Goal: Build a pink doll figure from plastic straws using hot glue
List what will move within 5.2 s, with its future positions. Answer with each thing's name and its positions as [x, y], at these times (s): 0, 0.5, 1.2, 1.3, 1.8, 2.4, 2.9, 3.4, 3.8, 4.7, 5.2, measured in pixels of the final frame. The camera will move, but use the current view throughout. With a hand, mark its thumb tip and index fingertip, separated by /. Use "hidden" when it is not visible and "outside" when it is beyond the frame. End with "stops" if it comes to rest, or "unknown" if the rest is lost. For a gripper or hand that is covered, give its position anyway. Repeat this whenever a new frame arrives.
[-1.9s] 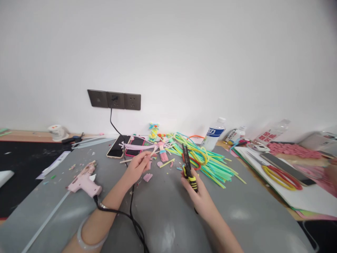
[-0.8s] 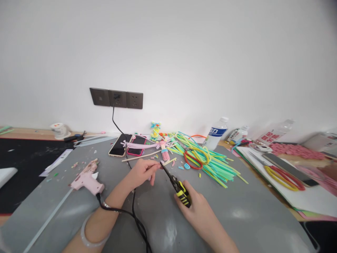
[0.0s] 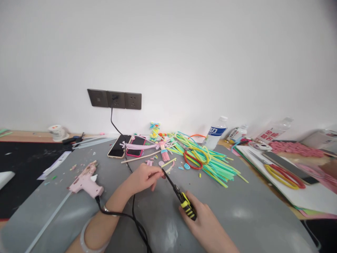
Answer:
black and yellow pliers: [183, 200] [188, 191] [187, 178] [188, 178] [195, 185] [195, 185] [195, 185] [195, 185] [188, 180] [184, 195] [174, 194]
long pale pink fuzzy stem: [154, 161] [154, 158] [156, 163] [159, 166] [169, 170] [193, 168] stops
short pale pink stem piece: hidden [165, 197] [165, 197] [165, 197] [165, 197] [163, 197] [167, 181] [167, 178] [157, 162] stops
left hand: [162, 172]/[163, 181] [157, 159]/[160, 164] [156, 157]/[161, 156] [159, 163]/[164, 158] [163, 170]/[166, 166] [159, 163]/[160, 164] [165, 180]/[164, 181] [164, 175]/[162, 177] [157, 162]/[156, 164] [158, 163]/[155, 166] [158, 166]/[154, 168]
right hand: [179, 204]/[180, 206] [188, 203]/[188, 197] [183, 182]/[186, 168] [179, 179]/[179, 166] [183, 163]/[181, 164] [168, 199]/[167, 201] [171, 181]/[170, 184] [175, 182]/[174, 179] [193, 193]/[196, 175] [180, 204]/[177, 202] [170, 200]/[170, 199]

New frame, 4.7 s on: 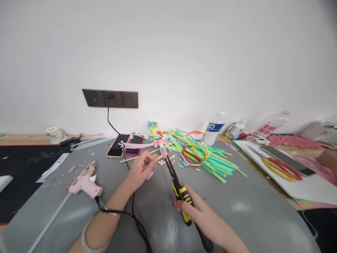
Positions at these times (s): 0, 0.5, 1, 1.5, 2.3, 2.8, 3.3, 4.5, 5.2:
black and yellow pliers: [180, 193] [171, 192] [174, 192] [184, 190] [183, 196] [183, 193] [174, 194] [177, 191] [178, 205]
short pale pink stem piece: [158, 159] [157, 159] [159, 161] [159, 162] [167, 176] [160, 162] [161, 163] [159, 159] [164, 172]
left hand: [156, 161]/[153, 164] [156, 164]/[153, 167] [155, 165]/[153, 168] [156, 164]/[154, 167] [165, 174]/[160, 175] [160, 162]/[157, 163] [158, 163]/[158, 166] [156, 159]/[158, 163] [163, 176]/[161, 181]
right hand: [179, 201]/[176, 199] [169, 197]/[169, 196] [173, 198]/[175, 198] [181, 197]/[178, 191] [198, 210]/[178, 211] [184, 201]/[175, 197] [173, 203]/[171, 198] [174, 199]/[178, 198] [177, 215]/[173, 211]

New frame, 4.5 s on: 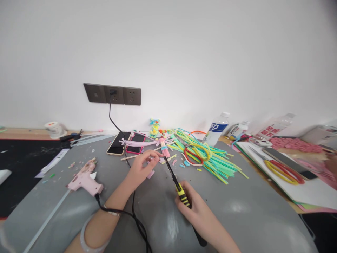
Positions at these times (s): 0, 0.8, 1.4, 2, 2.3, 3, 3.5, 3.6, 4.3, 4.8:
black and yellow pliers: [181, 192] [180, 206] [182, 204] [197, 176] [194, 174] [198, 172] stops
short pale pink stem piece: [162, 158] [166, 171] [164, 170] [161, 160] [161, 160] [160, 159] [162, 163] [162, 163] [162, 178] [160, 171]
left hand: [158, 158]/[159, 162] [165, 175]/[162, 180] [163, 173]/[161, 178] [160, 161]/[160, 164] [160, 161]/[161, 164] [159, 159]/[160, 162] [162, 161]/[158, 164] [163, 161]/[158, 165] [165, 178]/[159, 181] [164, 170]/[159, 176]
right hand: [176, 198]/[179, 198] [178, 214]/[174, 211] [179, 214]/[179, 213] [196, 181]/[197, 169] [181, 170]/[181, 164] [161, 159]/[163, 161] [162, 162]/[164, 164] [162, 163]/[164, 165] [162, 179]/[159, 174] [161, 173]/[158, 170]

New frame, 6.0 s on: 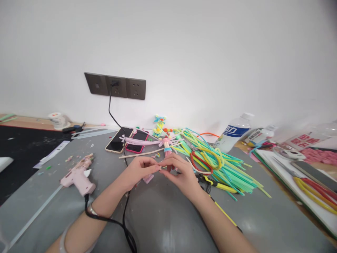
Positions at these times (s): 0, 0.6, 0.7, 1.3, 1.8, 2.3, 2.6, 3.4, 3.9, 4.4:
right hand: [160, 170]/[158, 167] [162, 169]/[161, 168] [161, 170]/[161, 169] [161, 172]/[163, 172] [161, 175]/[163, 170] [161, 174]/[162, 172] [161, 175]/[163, 173] [161, 172]/[163, 172] [162, 170]/[164, 172] [163, 166]/[163, 168]

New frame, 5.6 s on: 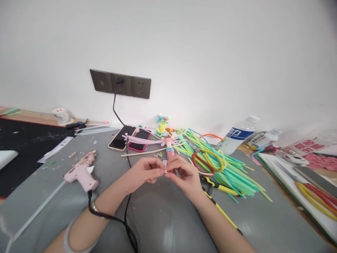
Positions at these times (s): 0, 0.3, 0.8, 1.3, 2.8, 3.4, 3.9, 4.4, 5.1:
short pale pink stem piece: [166, 171] [166, 171] [166, 170] [169, 173] [164, 165] [164, 175] [165, 183] stops
left hand: [168, 171]/[161, 174] [168, 171]/[162, 175] [167, 172]/[162, 176] [168, 171]/[162, 175] [165, 164]/[161, 169] [164, 174]/[163, 178] [165, 175]/[163, 181] [162, 166]/[163, 169] [163, 166]/[161, 172]
right hand: [165, 174]/[164, 172] [166, 172]/[166, 173] [166, 173]/[165, 172] [171, 171]/[170, 172] [163, 167]/[163, 166] [177, 153]/[176, 155] [174, 166]/[174, 167] [168, 166]/[165, 167] [164, 167]/[163, 165]

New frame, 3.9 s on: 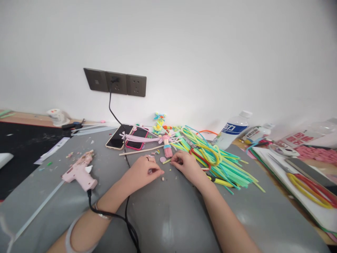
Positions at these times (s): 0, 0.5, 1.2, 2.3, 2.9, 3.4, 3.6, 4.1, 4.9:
left hand: [163, 171]/[161, 177] [159, 163]/[160, 166] [160, 163]/[159, 168] [160, 162]/[159, 168] [159, 164]/[160, 169] [160, 164]/[160, 168] [160, 162]/[159, 166] [161, 160]/[158, 166] [163, 163]/[158, 169]
right hand: [172, 162]/[172, 163] [165, 162]/[162, 163] [162, 164]/[161, 162] [163, 161]/[162, 164] [163, 161]/[162, 164] [163, 161]/[162, 164] [163, 161]/[161, 163] [159, 168]/[159, 156] [161, 166]/[162, 166]

